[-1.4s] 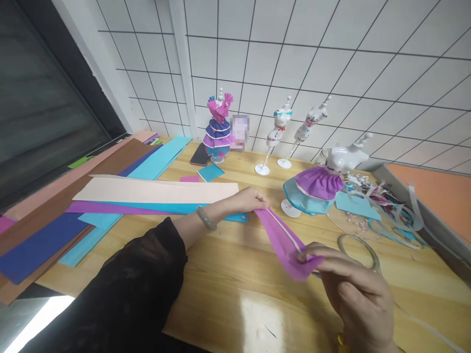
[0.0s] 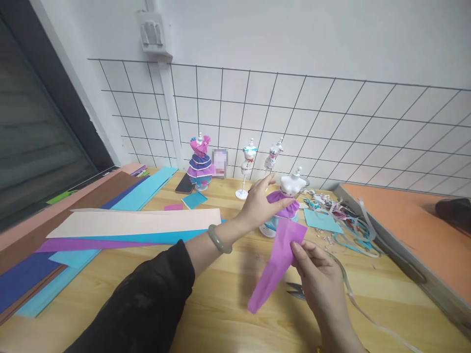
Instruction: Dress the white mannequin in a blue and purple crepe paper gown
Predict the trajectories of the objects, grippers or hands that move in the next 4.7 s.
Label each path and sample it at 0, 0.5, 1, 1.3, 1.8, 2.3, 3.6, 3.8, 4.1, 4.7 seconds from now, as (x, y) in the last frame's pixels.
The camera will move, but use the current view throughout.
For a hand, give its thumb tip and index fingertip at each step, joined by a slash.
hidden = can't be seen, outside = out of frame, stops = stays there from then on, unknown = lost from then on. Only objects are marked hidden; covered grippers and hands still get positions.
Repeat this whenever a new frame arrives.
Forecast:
purple crepe paper strip: (278, 263) (291, 260) (311, 273) (304, 260) (301, 265) (303, 275) (301, 256) (301, 262) (307, 272) (345, 306)
white mannequin with purple and light blue skirt: (284, 204) (284, 211) (270, 221) (268, 222) (262, 217) (260, 218) (264, 218) (268, 218) (270, 218) (272, 211)
left hand: (296, 202)/(278, 175) (297, 198)/(282, 175) (271, 204)/(279, 192) (269, 203)/(278, 190) (265, 197)/(277, 189) (262, 196)/(275, 191) (276, 204)/(276, 190) (278, 207)/(278, 180) (279, 207)/(281, 180) (281, 192)/(281, 184)
right hand: (291, 246)/(290, 244) (310, 241)/(310, 241) (326, 237)/(323, 239) (319, 236)/(319, 242) (310, 235)/(311, 238) (309, 235)/(314, 230) (330, 250)/(331, 255) (325, 262)/(351, 289) (332, 282)/(367, 310) (382, 312)/outside

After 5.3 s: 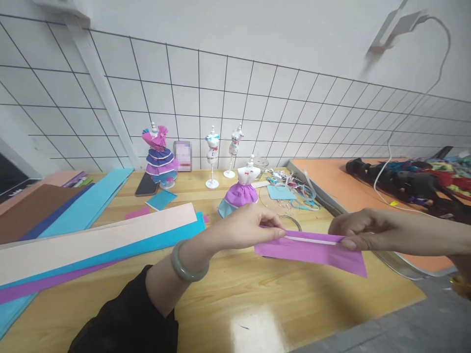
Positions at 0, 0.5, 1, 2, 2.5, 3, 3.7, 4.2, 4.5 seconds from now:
purple crepe paper strip: (312, 250) (286, 248) (302, 243) (286, 235) (286, 237) (292, 238) (295, 245) (302, 247) (306, 256)
left hand: (285, 236)/(285, 241) (279, 240)/(282, 244) (275, 226)/(278, 220) (279, 219)/(274, 223) (277, 216)/(272, 223) (273, 209)/(268, 222) (271, 199)/(259, 213) (275, 210)/(268, 218) (280, 223)/(271, 229)
right hand: (341, 245)/(368, 261) (305, 246)/(290, 234) (285, 228)/(285, 237) (280, 219)/(281, 232) (278, 218)/(277, 230) (275, 216)/(277, 226) (286, 229)/(291, 241) (299, 239)/(301, 250) (312, 255)/(314, 265)

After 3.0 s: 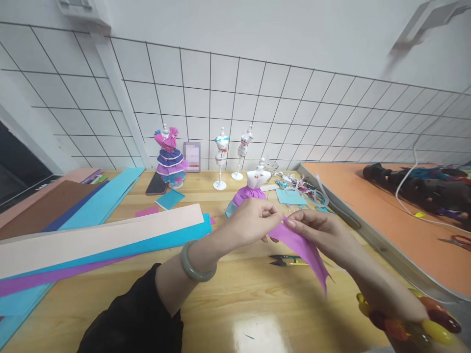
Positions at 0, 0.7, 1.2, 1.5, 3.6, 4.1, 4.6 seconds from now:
purple crepe paper strip: (303, 247) (307, 254) (315, 257) (318, 266) (295, 283) stops
yellow and black thread snips: (290, 261) (290, 261) (290, 261) (290, 261) (290, 258) (297, 257) (298, 280)
left hand: (283, 215)/(278, 228) (281, 205)/(268, 218) (285, 216)/(277, 224) (290, 230)/(280, 235) (248, 269)/(249, 270) unknown
right hand: (285, 222)/(286, 232) (297, 237)/(301, 249) (311, 249)/(313, 259) (325, 266)/(326, 277) (305, 268)/(294, 259) (316, 272)/(302, 261) (315, 291)/(303, 276)

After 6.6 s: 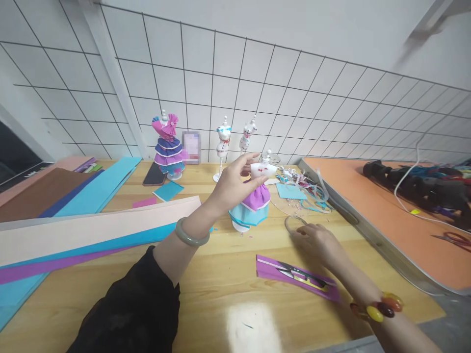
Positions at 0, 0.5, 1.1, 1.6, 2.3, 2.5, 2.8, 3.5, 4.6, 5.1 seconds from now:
thin roll of double-sided tape: (297, 226) (330, 215) (351, 190) (374, 197) (327, 242) (309, 246) (313, 251) (300, 203) (289, 185) (289, 186)
left hand: (268, 180)/(261, 155) (269, 179)/(260, 153) (329, 238)/(324, 224) (318, 232)/(311, 235) (330, 237)/(309, 245) (319, 227)/(300, 236) (320, 245)/(300, 251) (272, 199)/(267, 212) (263, 174)/(258, 180) (263, 174)/(258, 180)
right hand: (293, 233)/(297, 241) (350, 224)/(346, 231) (382, 205)/(361, 216) (419, 210)/(375, 227) (304, 237)/(296, 228) (321, 277)/(296, 230) (305, 254)/(291, 229) (298, 205)/(294, 207) (277, 177)/(285, 186) (277, 177)/(283, 185)

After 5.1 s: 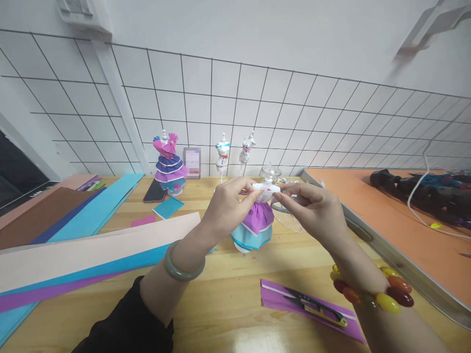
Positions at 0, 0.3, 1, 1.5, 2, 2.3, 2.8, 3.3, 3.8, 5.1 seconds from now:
white mannequin with purple and light blue skirt: (257, 217) (256, 218) (254, 218) (254, 221) (253, 222) (255, 224) (255, 224) (258, 223) (259, 222) (243, 206)
thin roll of double-sided tape: (290, 204) (291, 205) (291, 206) (303, 223) (304, 228) (306, 234) (307, 240) (303, 241) (301, 238) (297, 258)
left hand: (261, 192)/(257, 199) (260, 193)/(255, 200) (257, 193)/(250, 198) (259, 194)/(250, 199) (256, 196)/(249, 200) (264, 203)/(253, 201) (266, 201)/(258, 199) (273, 211)/(260, 213) (281, 215)/(271, 217) (272, 203)/(275, 191)
right hand: (276, 195)/(284, 204) (277, 196)/(286, 207) (279, 199)/(279, 203) (281, 200)/(281, 203) (279, 205)/(276, 195) (276, 206)/(274, 202) (280, 208)/(279, 210) (279, 204)/(283, 209) (281, 202)/(283, 205) (285, 221)/(288, 233)

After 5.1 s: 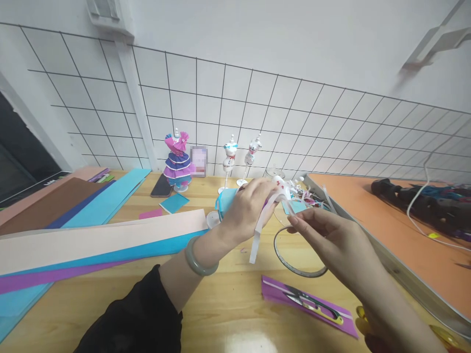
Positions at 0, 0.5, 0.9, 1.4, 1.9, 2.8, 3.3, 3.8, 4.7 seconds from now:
white mannequin with purple and light blue skirt: (250, 203) (262, 208) (262, 213) (261, 219) (260, 219) (261, 236) (262, 236) (264, 239) (266, 240)
thin roll of double-sided tape: (300, 252) (304, 241) (307, 232) (310, 237) (316, 253) (312, 240) (315, 241) (319, 249) (310, 250)
left hand: (278, 201)/(281, 190) (284, 208)/(284, 194) (287, 213)/(284, 197) (285, 224)/(286, 203) (284, 223)/(285, 204) (290, 232)/(289, 207) (290, 232)/(290, 208) (292, 234)/(292, 211) (286, 217)/(291, 216)
right hand: (291, 218)/(292, 229) (295, 210)/(298, 225) (297, 210)/(297, 221) (294, 220)/(295, 223) (296, 221)/(291, 211) (306, 218)/(299, 226) (305, 218)/(303, 227) (310, 222)/(306, 232) (304, 231)/(309, 245)

